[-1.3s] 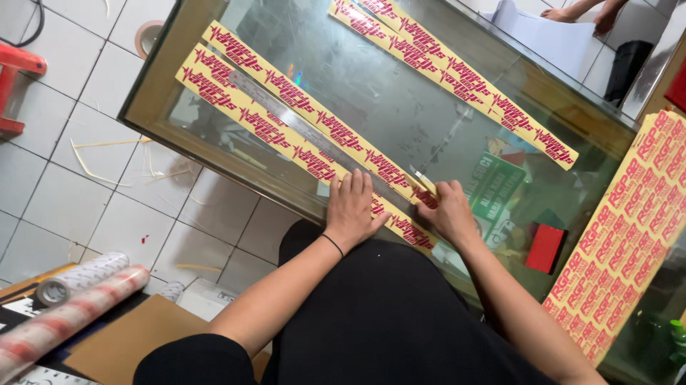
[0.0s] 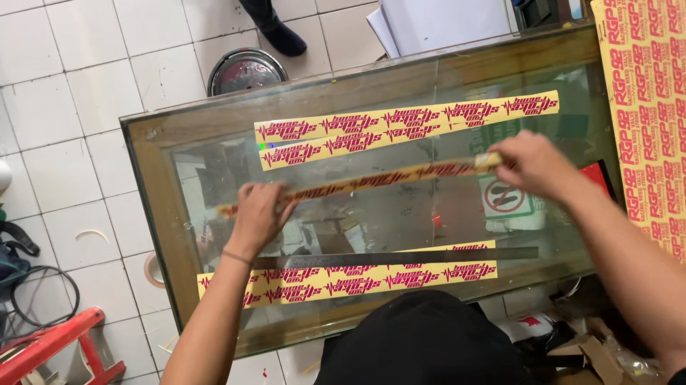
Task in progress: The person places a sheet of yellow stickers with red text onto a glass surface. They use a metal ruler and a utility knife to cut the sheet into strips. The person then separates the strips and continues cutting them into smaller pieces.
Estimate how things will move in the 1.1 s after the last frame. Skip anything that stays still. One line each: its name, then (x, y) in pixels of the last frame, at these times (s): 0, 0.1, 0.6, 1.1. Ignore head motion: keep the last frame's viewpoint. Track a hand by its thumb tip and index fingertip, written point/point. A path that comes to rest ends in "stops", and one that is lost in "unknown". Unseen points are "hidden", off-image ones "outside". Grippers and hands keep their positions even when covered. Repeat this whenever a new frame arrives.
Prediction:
yellow sticker strip with red text: (359, 184) (367, 154) (380, 129) (389, 133)
yellow utility knife: (489, 160) (499, 129) (466, 122) (488, 227)
left hand: (298, 205)/(289, 190) (306, 174)/(300, 152) (326, 149)/(316, 133) (299, 225)/(284, 209)
right hand: (495, 168)/(487, 161) (508, 138)/(502, 137) (476, 133)/(472, 106) (485, 236)/(491, 225)

